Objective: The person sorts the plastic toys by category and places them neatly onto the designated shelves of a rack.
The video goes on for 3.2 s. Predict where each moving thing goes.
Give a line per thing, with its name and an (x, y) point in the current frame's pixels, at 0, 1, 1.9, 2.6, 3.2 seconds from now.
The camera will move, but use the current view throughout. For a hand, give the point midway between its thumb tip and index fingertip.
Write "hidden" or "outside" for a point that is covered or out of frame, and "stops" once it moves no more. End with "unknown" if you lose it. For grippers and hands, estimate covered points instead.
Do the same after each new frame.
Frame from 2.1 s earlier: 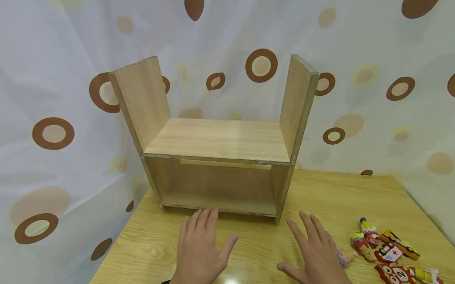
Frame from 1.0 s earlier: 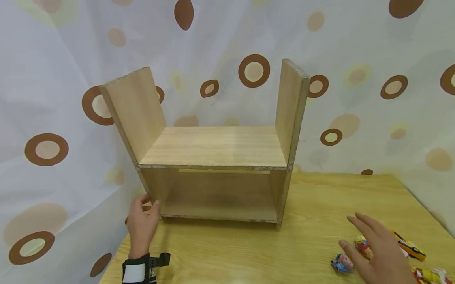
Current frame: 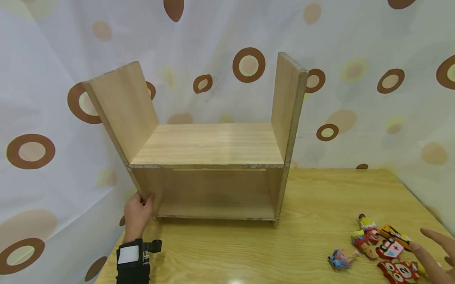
wooden shelf rack: (208, 156) (212, 158) (238, 165) (273, 182) (281, 185)
left hand: (160, 192) (163, 196) (181, 205) (203, 213) (209, 221)
right hand: (420, 230) (418, 234) (438, 249) (436, 254) (436, 261)

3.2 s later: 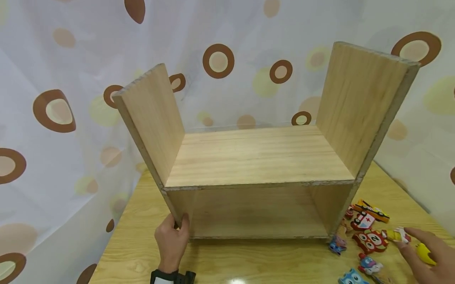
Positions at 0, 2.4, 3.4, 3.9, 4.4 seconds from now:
blue owl toy with number 1: (353, 278) (329, 258) (249, 205) (219, 203) (202, 217)
right hand: (401, 227) (316, 239) (252, 192) (222, 193) (202, 208)

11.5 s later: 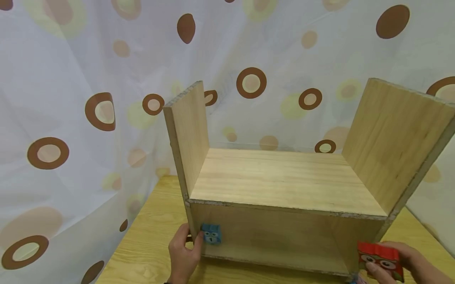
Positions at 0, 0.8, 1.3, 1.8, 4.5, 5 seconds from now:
red owl toy with number 2: (380, 262) (267, 237) (243, 234) (236, 236) stops
right hand: (370, 247) (266, 228) (243, 227) (236, 229) unknown

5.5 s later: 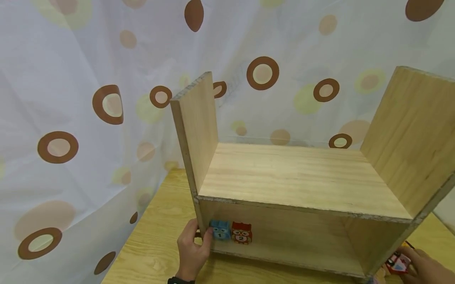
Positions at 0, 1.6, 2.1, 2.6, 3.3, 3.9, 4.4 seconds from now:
red and white toy ambulance: hidden hidden hidden (366, 243) (282, 234) (269, 238) (267, 239)

